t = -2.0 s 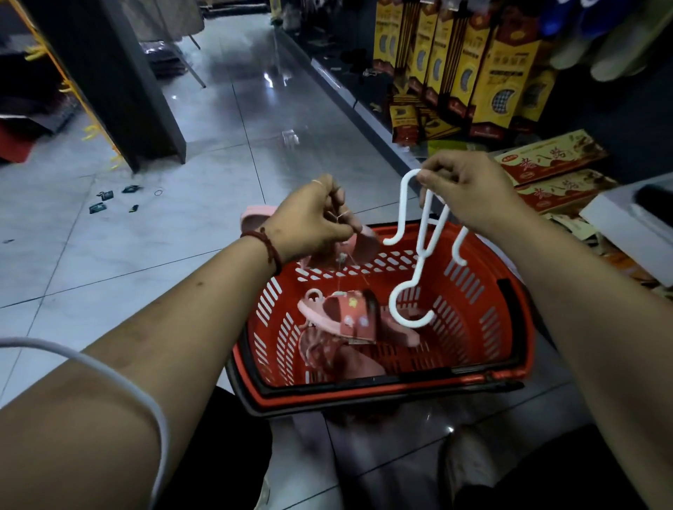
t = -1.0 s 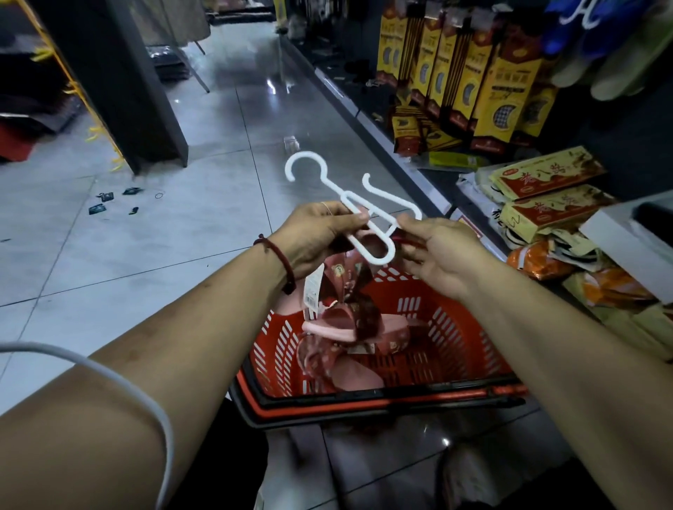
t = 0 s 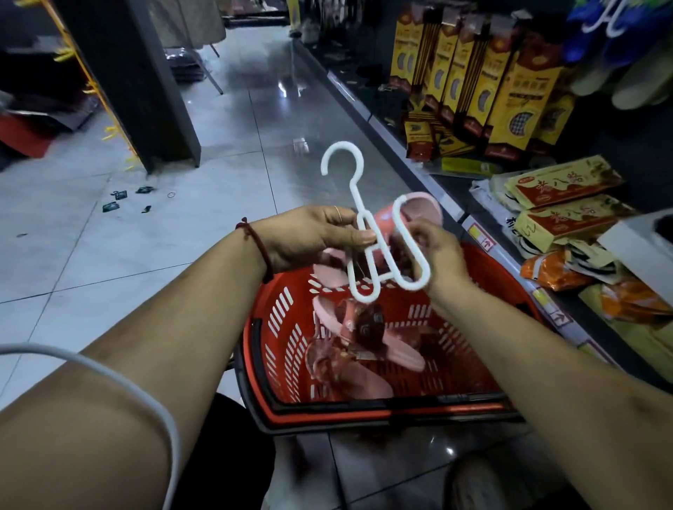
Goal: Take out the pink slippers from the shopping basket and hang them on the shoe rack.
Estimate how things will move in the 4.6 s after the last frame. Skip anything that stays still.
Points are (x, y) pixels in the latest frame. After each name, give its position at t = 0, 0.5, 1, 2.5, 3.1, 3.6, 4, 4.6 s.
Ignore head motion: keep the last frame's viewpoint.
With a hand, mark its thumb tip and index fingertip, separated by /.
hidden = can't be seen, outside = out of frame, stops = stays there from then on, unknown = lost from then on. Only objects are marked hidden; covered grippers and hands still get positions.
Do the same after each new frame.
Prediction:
white plastic slipper hanger: (368, 229) (356, 237) (377, 238) (363, 194) (357, 150) (343, 132) (332, 123) (337, 160)
pink slipper with cartoon charms: (387, 231) (419, 198) (398, 242) (387, 227) (395, 186) (384, 178) (383, 158) (401, 196)
pink slipper with cartoon charms: (366, 330) (371, 322) (395, 360) (365, 363) (369, 334) (341, 350) (348, 328) (386, 267)
left hand: (368, 241)/(376, 244) (358, 249)/(342, 205) (373, 252)/(362, 232) (362, 205)/(359, 195) (357, 162)/(354, 149) (340, 146)/(340, 134) (332, 137)/(331, 125) (339, 170)/(344, 157)
right hand: (394, 230)/(395, 235) (433, 193)/(428, 193) (407, 234)/(405, 223) (430, 215)/(436, 199) (395, 333)/(384, 288) (344, 371)/(334, 319) (343, 331)/(355, 311) (434, 264)/(426, 256)

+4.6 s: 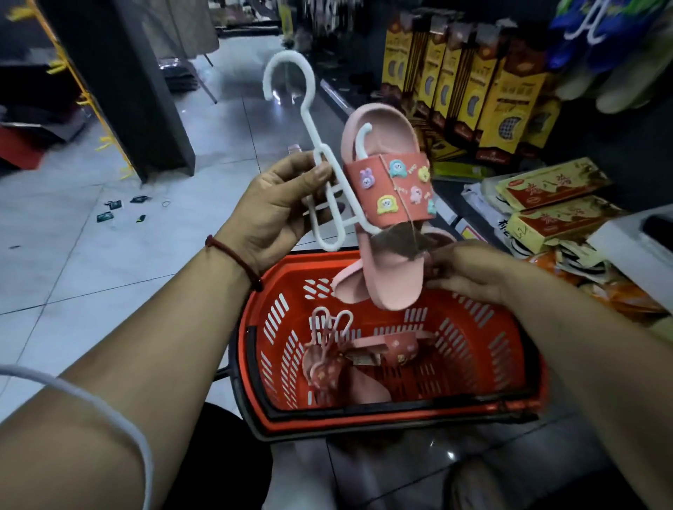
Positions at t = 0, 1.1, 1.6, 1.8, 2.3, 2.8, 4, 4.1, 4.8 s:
white plastic slipper hanger: (326, 168) (397, 262) (378, 227) (378, 222) (372, 243) (396, 231) (429, 189) (432, 179) (398, 239)
pink slipper with cartoon charms: (389, 202) (423, 302) (405, 283) (404, 282) (391, 299) (407, 287) (419, 252) (413, 246) (414, 298)
pink slipper with cartoon charms: (379, 271) (377, 235) (368, 215) (366, 214) (344, 225) (344, 247) (320, 263) (308, 273) (334, 265)
left hand: (328, 177)/(333, 165) (403, 274)/(402, 258) (383, 235)/(379, 222) (379, 230)/(365, 208) (328, 212)/(327, 193) (334, 266)/(356, 215) (306, 239)/(315, 209) (309, 251)/(316, 216) (312, 229)/(323, 200)
right hand: (426, 268)/(418, 260) (394, 230)/(392, 232) (385, 211)/(384, 213) (379, 204)/(383, 207) (373, 230)/(372, 232) (398, 206)/(405, 216) (450, 163)/(451, 168) (452, 152)/(452, 156) (402, 217)/(404, 227)

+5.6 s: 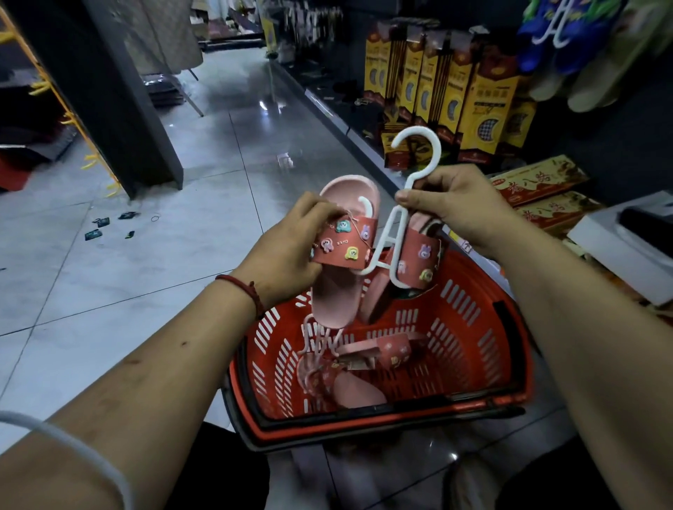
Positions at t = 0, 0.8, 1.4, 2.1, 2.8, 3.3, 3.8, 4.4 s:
white plastic slipper hanger: (396, 219) (511, 183) hidden hidden hidden hidden hidden hidden
pink slipper with cartoon charms: (408, 265) (505, 266) outside hidden hidden hidden hidden hidden
pink slipper with cartoon charms: (343, 247) (402, 266) outside hidden hidden hidden hidden hidden
left hand: (323, 259)/(342, 210) (473, 212)/(483, 185) outside unknown
right hand: (399, 195)/(401, 200) (477, 138)/(477, 130) unknown

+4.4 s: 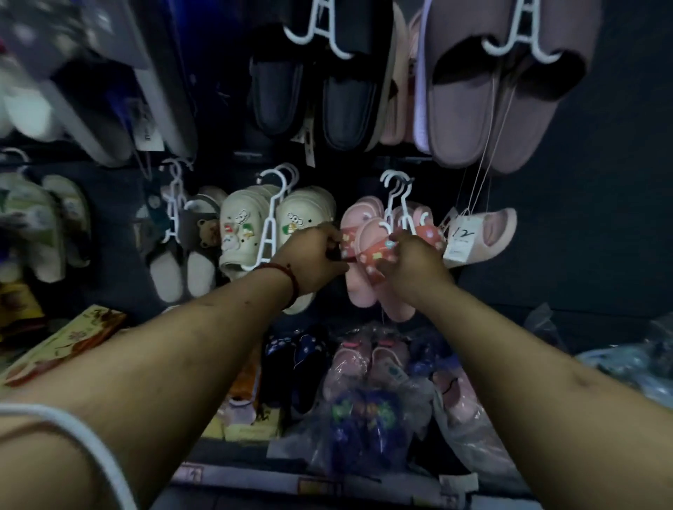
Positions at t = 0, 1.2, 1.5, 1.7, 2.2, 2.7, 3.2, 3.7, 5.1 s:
left hand: (346, 268)/(338, 243) outside outside outside outside outside unknown
right hand: (376, 260)/(389, 239) outside outside outside outside outside outside outside outside

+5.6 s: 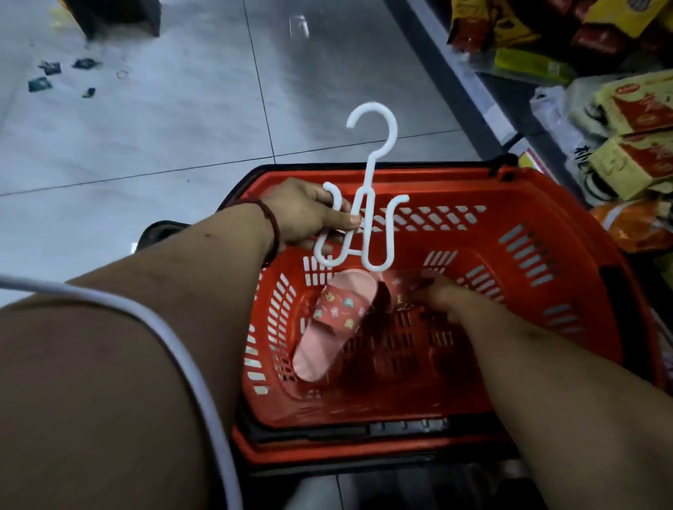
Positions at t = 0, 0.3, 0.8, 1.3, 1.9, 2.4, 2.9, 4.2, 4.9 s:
white plastic slipper hanger: (364, 202) (362, 192) (393, 187) (434, 247) (490, 134) (527, 39) outside (520, 9) (457, 167)
pink slipper with cartoon charms: (402, 289) (402, 293) (507, 272) (589, 244) (591, 265) (636, 183) hidden (596, 151) (552, 255)
pink slipper with cartoon charms: (334, 321) (334, 321) (334, 321) (410, 342) (390, 349) (383, 346) (433, 309) (361, 322) (312, 256)
left hand: (359, 225)/(354, 220) (360, 216)/(353, 212) (385, 230)/(378, 218) (428, 286)/(413, 281) (478, 195)/(470, 186) (499, 127)/(493, 112) (389, 293)/(352, 270) (381, 315)/(365, 312) (303, 241)/(359, 251)
right hand: (401, 298)/(401, 286) (406, 275)/(408, 273) (511, 190)/(511, 193) (589, 135)/(569, 147) (548, 167)/(577, 104) (615, 64)/(617, 72) unknown

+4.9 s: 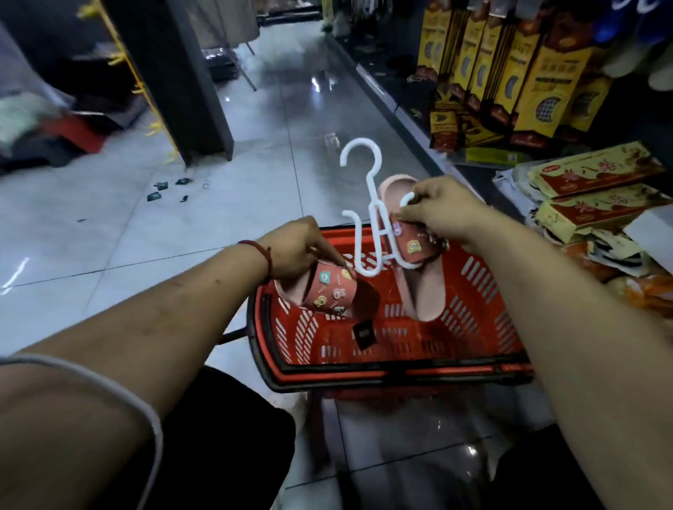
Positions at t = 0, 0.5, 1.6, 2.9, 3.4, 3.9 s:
white plastic slipper hanger: (377, 216) (364, 250) (450, 127) hidden hidden hidden
pink slipper with cartoon charms: (414, 247) (404, 266) (477, 183) hidden hidden hidden
pink slipper with cartoon charms: (326, 289) (300, 258) (398, 185) hidden hidden hidden
left hand: (309, 254)/(338, 260) (292, 222)/(288, 203) (387, 197)/(369, 141) unknown
right hand: (393, 213)/(397, 212) (379, 243)/(381, 240) (490, 125)/(486, 123) unknown

